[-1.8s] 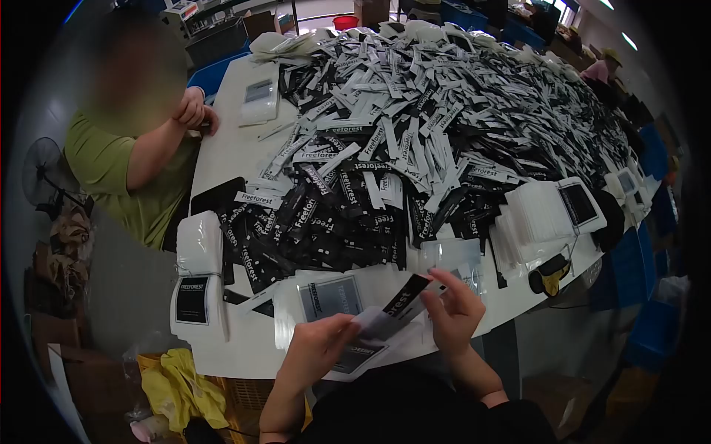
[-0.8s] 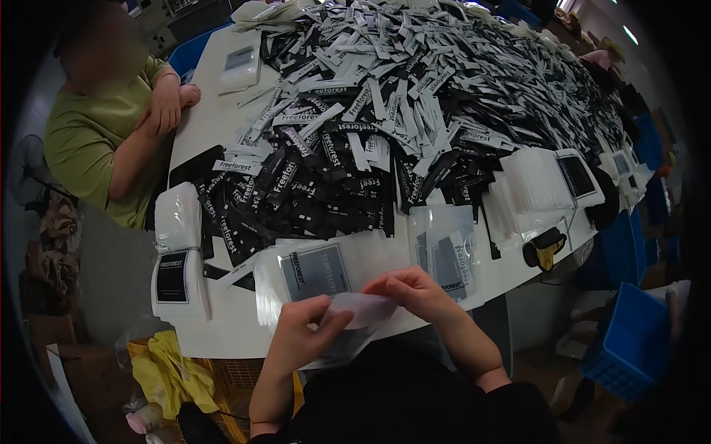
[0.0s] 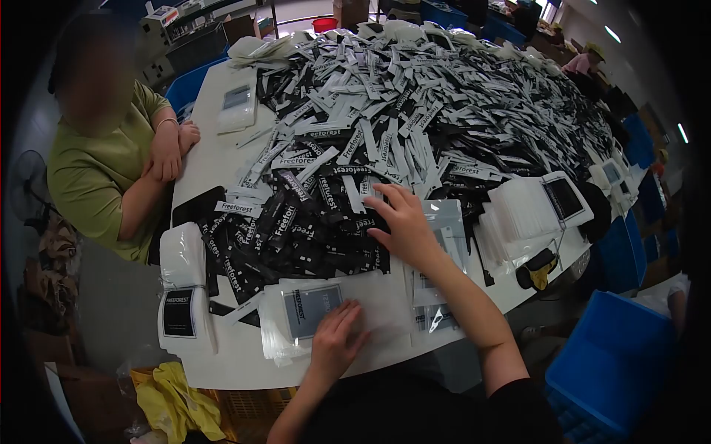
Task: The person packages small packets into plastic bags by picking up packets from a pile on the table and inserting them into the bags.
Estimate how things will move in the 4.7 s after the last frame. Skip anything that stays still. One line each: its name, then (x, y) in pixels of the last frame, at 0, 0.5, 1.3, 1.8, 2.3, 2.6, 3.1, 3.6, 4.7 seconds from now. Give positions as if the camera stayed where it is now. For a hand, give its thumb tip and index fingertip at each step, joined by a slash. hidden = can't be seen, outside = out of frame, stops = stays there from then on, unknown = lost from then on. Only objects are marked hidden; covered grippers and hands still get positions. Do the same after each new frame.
clear plastic bag with black label: (333, 311) (315, 309) (318, 316) (327, 316) (323, 313) (318, 319) (316, 331) (305, 341) (379, 361)
black and white packets: hidden (347, 206) (386, 191) (382, 219) (453, 273) (440, 304) (380, 324) (363, 356) (508, 297)
left hand: (368, 334)/(359, 307) (333, 328)/(330, 318) (350, 321)/(339, 327) (348, 326)/(341, 333) (342, 324)/(341, 332) (343, 333)/(340, 342) (372, 340)/(362, 349) (356, 357)/(357, 347) (399, 373)/(381, 345)
right hand: (375, 223)/(374, 202) (338, 215)/(347, 198) (385, 185)/(382, 183) (383, 228)/(381, 217) (436, 256)/(443, 251) (420, 291)/(419, 296) (365, 331)/(365, 323) (367, 356)/(351, 333) (503, 288)/(498, 297)

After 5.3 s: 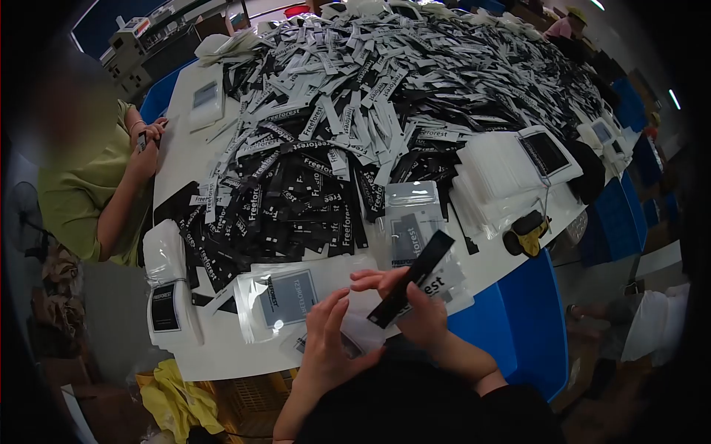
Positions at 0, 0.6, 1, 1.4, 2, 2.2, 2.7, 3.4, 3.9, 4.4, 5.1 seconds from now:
clear plastic bag with black label: (413, 228) (413, 228) (413, 228) (413, 228) (413, 228) (420, 238) (502, 308) hidden hidden hidden hidden
stack of filled plastic bags: (424, 258) (424, 258) (424, 258) (424, 258) (424, 258) (425, 262) (506, 315) hidden hidden hidden (482, 346)
clear plastic bag with black label: (350, 339) (327, 358) (347, 367) (338, 355) (419, 370) (445, 372) (500, 372) hidden hidden hidden hidden
black and white packets: (413, 280) (354, 313) hidden hidden hidden hidden hidden hidden hidden hidden hidden
handful of packets: hidden hidden hidden hidden hidden hidden hidden hidden (414, 108) (414, 87) (349, 156)
left hand: (380, 348)/(347, 298) (317, 334)/(319, 328) (339, 350)/(338, 342) (331, 349)/(326, 345) (415, 343)/(412, 306) (435, 321)/(430, 282) (357, 320)/(353, 307) (336, 319)/(331, 304) (342, 276)/(338, 262) (325, 272)/(322, 258) (336, 320)/(336, 308)
right hand: (411, 291)/(381, 291) (367, 301)/(359, 274) (350, 354)/(348, 352) (350, 354)/(346, 344) (467, 280)/(475, 255) (429, 260)/(447, 230) (521, 324)/(521, 300) (375, 209)/(375, 182) (417, 129)/(423, 96) (419, 96)/(414, 89) (354, 156)/(352, 149)

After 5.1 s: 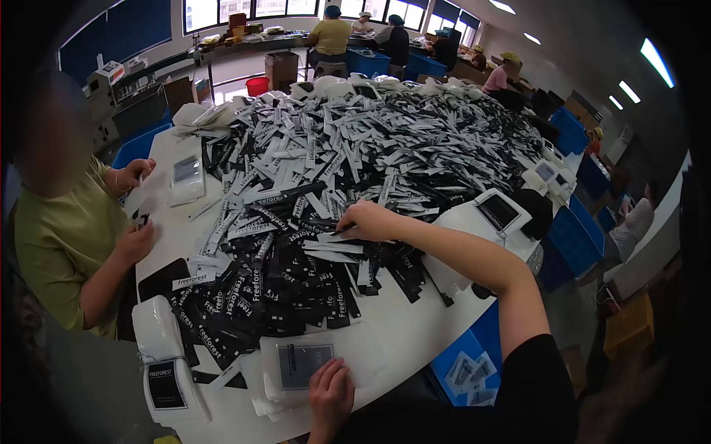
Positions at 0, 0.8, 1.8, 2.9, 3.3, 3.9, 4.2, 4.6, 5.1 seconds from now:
handful of packets: (337, 238) (333, 260) stops
clear plastic bag with black label: (317, 364) (317, 364) (318, 358) (317, 365) (306, 369) (296, 369) (320, 399) (347, 376) (341, 387)
black and white packets: hidden (347, 267) (410, 316) (376, 344) (359, 372) (380, 388) (403, 365) (409, 331) (358, 356)
left hand: (347, 380)/(347, 370) (359, 383)/(348, 360) (348, 382)/(335, 354) (363, 379)/(357, 355) (339, 380)/(333, 375) (339, 396)/(312, 401) (382, 398)/(346, 369) (379, 381)/(338, 343) (330, 381)/(330, 374)
right hand: (345, 239)/(342, 232) (339, 277)/(347, 279) (395, 314)/(395, 323) (360, 358)/(369, 362) (354, 382)/(341, 357) (357, 381)/(346, 365) (372, 381)/(363, 367) (419, 317)/(394, 314) (360, 356)/(351, 347)

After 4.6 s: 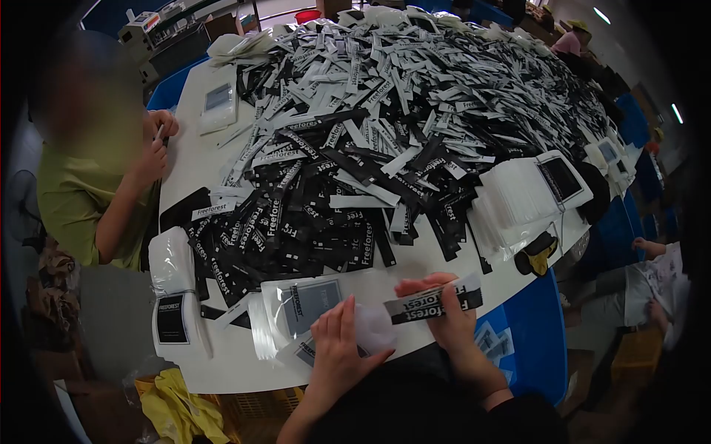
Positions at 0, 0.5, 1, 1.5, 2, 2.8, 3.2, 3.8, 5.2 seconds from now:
clear plastic bag with black label: (355, 335) (346, 345) (354, 356) (419, 346) hidden hidden hidden hidden hidden
black and white packets: (433, 302) (370, 318) (352, 367) hidden hidden hidden hidden hidden hidden
clear plastic bag with black label: (322, 303) (322, 303) (322, 303) (322, 303) (322, 303) (319, 312) (331, 317) (312, 350) (351, 352)
black and white packets: hidden hidden hidden hidden (351, 158) (439, 266) (444, 303) (374, 331) (448, 307)
left hand: (389, 348)/(351, 298) (334, 339)/(336, 330) (347, 349)/(338, 348) (374, 353)/(368, 339) (376, 331)/(360, 304) (344, 331)/(342, 314) (347, 331)/(339, 337) (356, 347)/(349, 354) (383, 355)/(357, 324)
right hand: (449, 287)/(421, 278) (372, 318)/(365, 304) (373, 343)/(361, 338) (429, 346)/(425, 331) (346, 171)/(348, 156) (416, 253)/(418, 253) (428, 294)/(427, 309) (356, 348)/(356, 337) (423, 294)/(419, 304)

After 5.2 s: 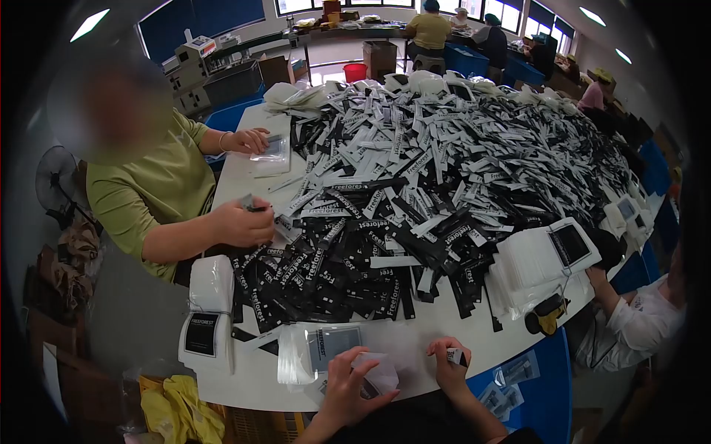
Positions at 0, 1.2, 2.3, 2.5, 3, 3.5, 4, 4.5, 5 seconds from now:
clear plastic bag with black label: (370, 377) (374, 396) (376, 374) (390, 371) hidden hidden hidden hidden hidden
black and white packets: (457, 356) hidden (378, 386) (393, 379) hidden hidden hidden hidden hidden
clear plastic bag with black label: (342, 345) (342, 345) (342, 345) (342, 345) (342, 345) (345, 346) (348, 348) (345, 345) (363, 348)
black and white packets: hidden hidden hidden hidden hidden (386, 259) (435, 244) (459, 352) (414, 348)
left hand: (394, 390)/(377, 359) (366, 388)/(368, 381) (364, 351)/(372, 357) (363, 339)/(379, 349) (393, 370)/(386, 352) (382, 368)/(376, 348) (381, 372)/(372, 351) (359, 360)/(356, 349) (388, 385)/(388, 363)
right hand: (436, 343)/(432, 351) (407, 387)/(395, 380) (391, 352)/(388, 353) (397, 344)/(393, 347) (445, 337)/(445, 316) (403, 269)/(390, 260) (420, 240)/(417, 239) (446, 339)/(439, 352) (395, 355)/(398, 356)

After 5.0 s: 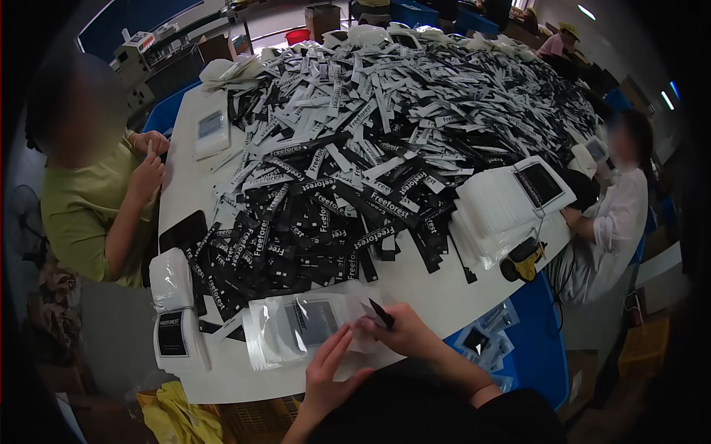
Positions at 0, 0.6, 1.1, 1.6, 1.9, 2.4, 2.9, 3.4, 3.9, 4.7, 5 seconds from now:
clear plastic bag with black label: (322, 322) (293, 358) (306, 364) (351, 355) (357, 352) (331, 361) (339, 380) (349, 381) (359, 366) hidden hidden
black and white packets: (379, 314) (337, 368) (378, 370) (442, 319) (422, 313) (379, 327) (349, 362) (356, 367) (363, 372) hidden hidden
left hand: (358, 359)/(352, 335) (336, 355)/(324, 346) (366, 400)/(355, 394) (372, 364)/(345, 330) (381, 366)/(353, 329) (380, 366)/(337, 332) (333, 359)/(329, 355) (359, 372)/(347, 369) (346, 337)/(345, 341) (361, 341)/(346, 313) (365, 339)/(349, 314)
right hand: (359, 325)/(363, 326) (342, 360)/(326, 335) (356, 383)/(345, 356) (417, 307)/(416, 313) (403, 308)/(404, 321) (361, 336)/(344, 331) (363, 350)/(355, 340) (372, 361)/(361, 359) (365, 340)/(362, 340) (440, 341)/(423, 314) (384, 213)/(385, 186)

